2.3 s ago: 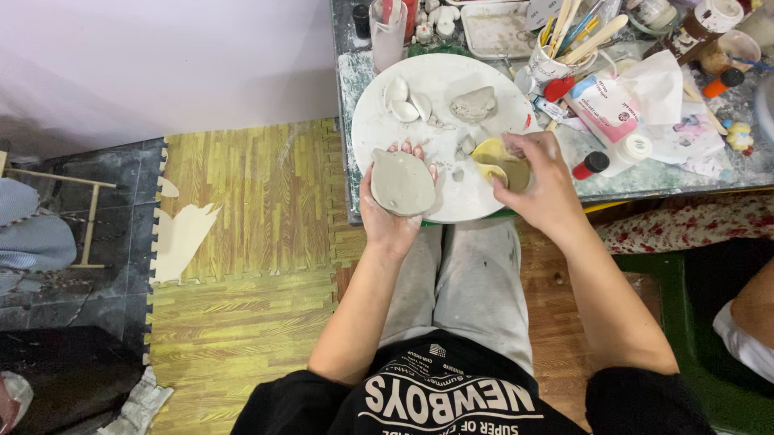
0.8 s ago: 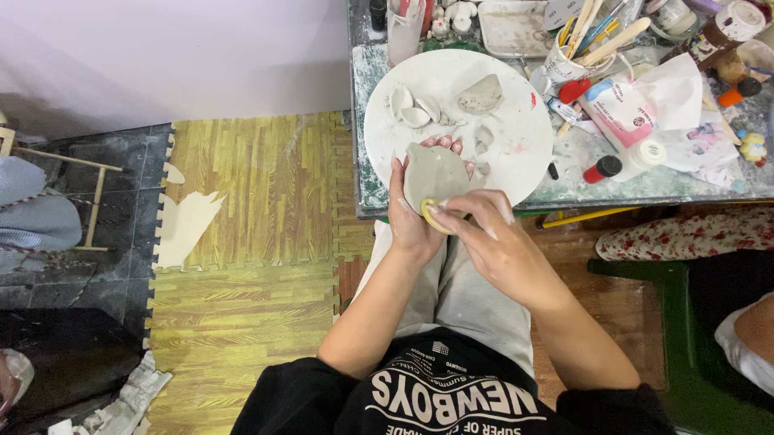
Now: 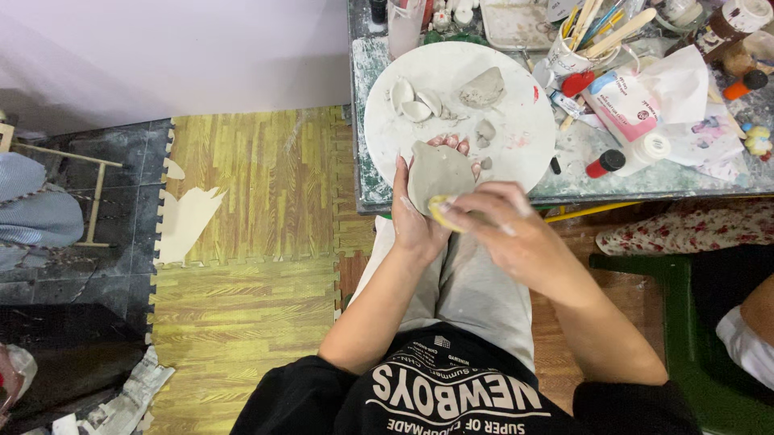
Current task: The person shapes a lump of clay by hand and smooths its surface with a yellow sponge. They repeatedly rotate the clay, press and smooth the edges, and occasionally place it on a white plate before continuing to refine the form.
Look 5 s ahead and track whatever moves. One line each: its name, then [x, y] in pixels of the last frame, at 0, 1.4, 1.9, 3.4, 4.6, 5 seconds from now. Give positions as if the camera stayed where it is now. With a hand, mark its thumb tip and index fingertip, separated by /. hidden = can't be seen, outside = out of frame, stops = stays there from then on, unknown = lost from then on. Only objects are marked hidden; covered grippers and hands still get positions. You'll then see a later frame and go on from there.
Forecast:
flat sculpted gray clay piece: [440, 179] [427, 184] [420, 182] [422, 185] [427, 192] [426, 191]
round yellow sponge: [445, 213] [439, 205] [426, 212] [446, 224] [467, 239] [458, 241]
left hand: [398, 158]/[446, 139] [387, 163]/[432, 145] [378, 162]/[427, 144] [377, 172]/[413, 144] [373, 188]/[414, 154] [372, 190]/[411, 153]
right hand: [482, 234]/[440, 212] [466, 228]/[429, 206] [464, 233]/[422, 211] [460, 224]/[440, 201] [475, 238]/[476, 224] [469, 244]/[468, 231]

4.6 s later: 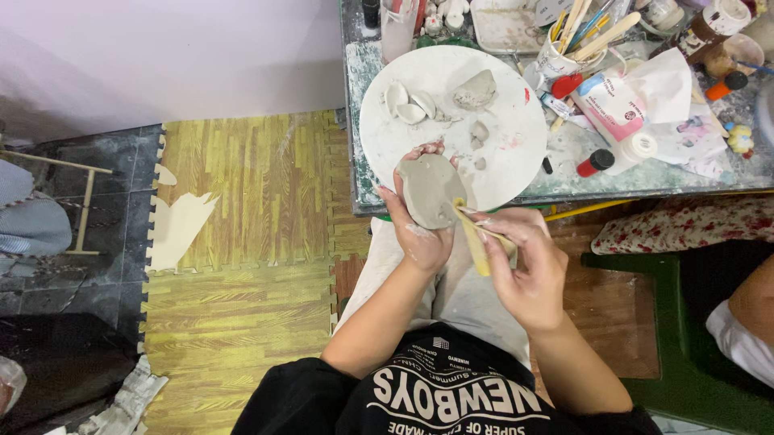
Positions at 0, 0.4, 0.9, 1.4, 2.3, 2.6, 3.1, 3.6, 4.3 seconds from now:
flat sculpted gray clay piece: [433, 191] [431, 191] [431, 193] [435, 191] [448, 193] [437, 189] [444, 180] [460, 179] [464, 187]
round yellow sponge: [476, 239] [467, 241] [454, 239] [448, 238] [449, 220] [529, 204] [515, 183] [468, 204] [464, 206]
left hand: [376, 188]/[418, 152] [375, 190]/[415, 152] [386, 207]/[420, 166] [375, 185]/[419, 150] [397, 170]/[460, 155] [386, 167]/[435, 146] [395, 162]/[439, 143] [410, 158]/[474, 140] [419, 158]/[483, 154]
right hand: [485, 238]/[486, 224] [479, 244]/[478, 231] [471, 250]/[465, 231] [479, 263]/[461, 245] [497, 263]/[473, 239] [542, 197]/[562, 171] [521, 195]/[524, 179] [501, 225]/[478, 201] [506, 226]/[469, 209]

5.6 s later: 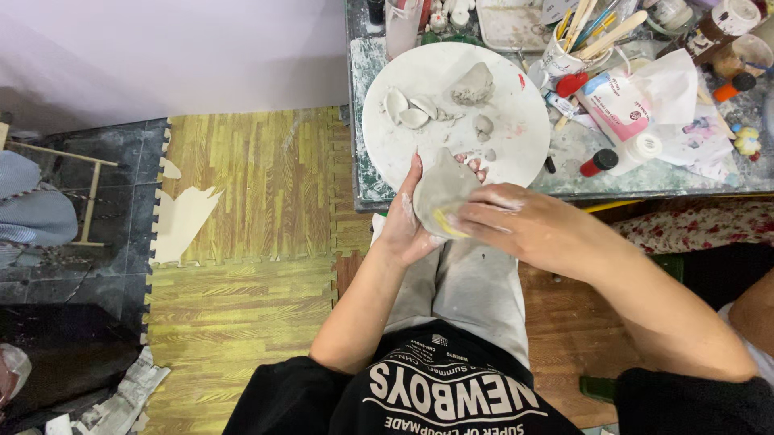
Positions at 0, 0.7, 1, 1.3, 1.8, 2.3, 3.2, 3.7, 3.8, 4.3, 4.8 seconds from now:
flat sculpted gray clay piece: [446, 193] [439, 191] [435, 193] [432, 194] [431, 194] [441, 193] [450, 207] [455, 208] [453, 208] [454, 204] [463, 199]
round yellow sponge: [450, 222] [453, 228] [446, 229] [494, 220] [491, 243] [511, 225] [469, 232] [498, 240] [503, 242] [477, 230] [549, 222]
left hand: [412, 158]/[468, 165] [397, 158]/[455, 153] [393, 159]/[453, 152] [390, 165]/[440, 151] [382, 178]/[420, 150] [400, 178]/[427, 157] [415, 191]/[429, 172] [414, 190]/[429, 171] [412, 191]/[428, 171] [418, 192]/[432, 171] [423, 182]/[446, 160]
right hand: [498, 234]/[469, 223] [484, 241]/[452, 225] [491, 248]/[457, 227] [513, 235]/[495, 218] [501, 247]/[496, 227] [521, 242]/[519, 223] [489, 255]/[473, 237] [508, 260]/[491, 239] [513, 259]/[498, 237] [497, 254]/[482, 234] [549, 230]/[556, 214]

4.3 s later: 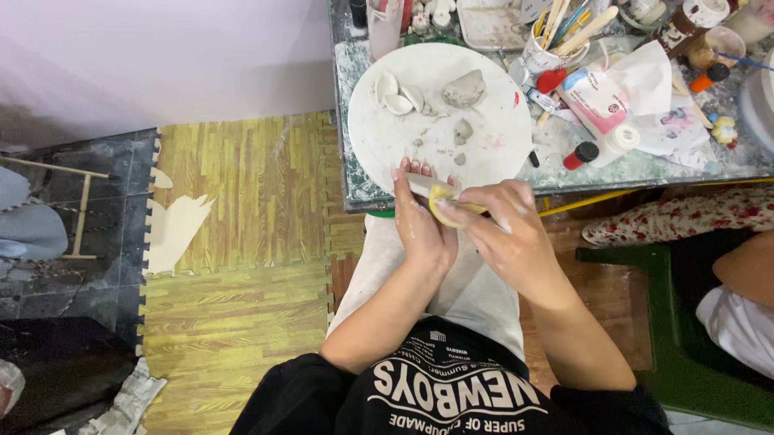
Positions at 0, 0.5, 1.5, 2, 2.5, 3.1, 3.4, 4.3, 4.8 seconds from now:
flat sculpted gray clay piece: [431, 187] [437, 183] [447, 185] [450, 181] [460, 192] [473, 155] [469, 157] [459, 164] [459, 164]
round yellow sponge: [449, 205] [512, 194] [524, 208] [490, 242] [527, 199] [598, 211] [603, 208] [438, 184] [468, 193]
round white turntable plate: [440, 126] [440, 126] [440, 126] [440, 126] [440, 126] [440, 126] [440, 126] [431, 121] [427, 117]
left hand: [396, 176]/[409, 158] [399, 166]/[421, 146] [410, 152]/[462, 127] [417, 155]/[460, 130] [423, 158]/[483, 143] [494, 160]/[493, 136] [484, 140]/[477, 116] [402, 179]/[396, 151] [395, 195]/[394, 156]
right hand: [469, 228]/[452, 207] [514, 202]/[517, 185] [529, 212]/[534, 198] [497, 245]/[496, 230] [535, 212]/[532, 192] [590, 212]/[600, 200] [594, 207]/[604, 197] [446, 200]/[435, 183] [471, 199]/[465, 185]

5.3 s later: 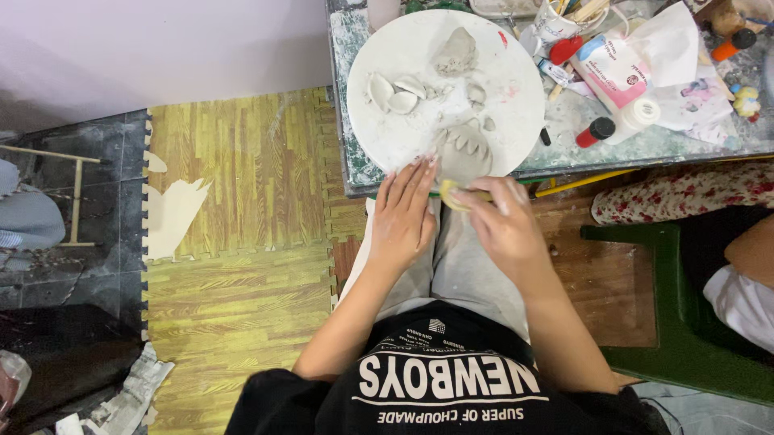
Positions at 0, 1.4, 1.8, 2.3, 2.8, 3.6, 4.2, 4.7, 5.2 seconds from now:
flat sculpted gray clay piece: [463, 155] [463, 155] [463, 155] [469, 146] [475, 147] [513, 112] [599, 122] [597, 168] [653, 188]
round yellow sponge: [460, 196] [508, 186] [561, 142] [573, 103] [574, 99] [613, 88] stops
round white turntable plate: [445, 100] [463, 100] [461, 97] [486, 87] stops
left hand: [427, 208]/[431, 163] [469, 214]/[454, 165] [474, 203]/[439, 148] [502, 176]/[456, 94] [509, 168]/[478, 94] [523, 158]/[504, 69] [491, 106]/[486, 98] [487, 109]/[492, 96] [494, 133]/[503, 67]
right hand: [472, 211]/[457, 194] [524, 190]/[510, 180] [556, 149]/[559, 132] [564, 99]/[580, 77] [562, 124]/[595, 93] [567, 103]/[547, 92] [630, 121]/[594, 89] [620, 149]/[605, 129] [693, 167]/[668, 153]

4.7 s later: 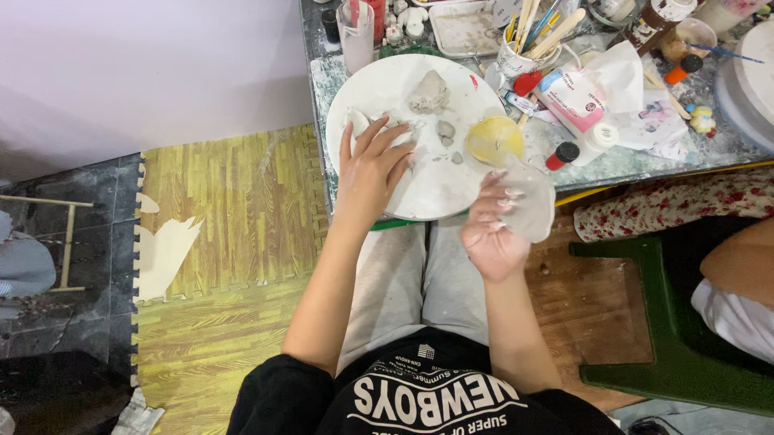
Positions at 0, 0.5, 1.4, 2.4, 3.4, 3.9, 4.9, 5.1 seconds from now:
flat sculpted gray clay piece: [527, 201] [581, 217] [546, 208] [489, 196] [456, 198] [454, 201] [451, 208] [449, 208]
left hand: [408, 159]/[412, 148] [419, 179]/[417, 123] [447, 138]/[444, 84] [464, 199]/[471, 173] [431, 193]/[442, 183] [432, 197]/[438, 189] [427, 188]/[434, 185] [434, 197]/[436, 190]
right hand: [525, 189]/[508, 173] [589, 202]/[564, 191] [558, 206]/[543, 180] [521, 190]/[499, 163] [473, 187]/[475, 171] [472, 193]/[468, 174] [473, 193]/[459, 175] [470, 196]/[456, 177]

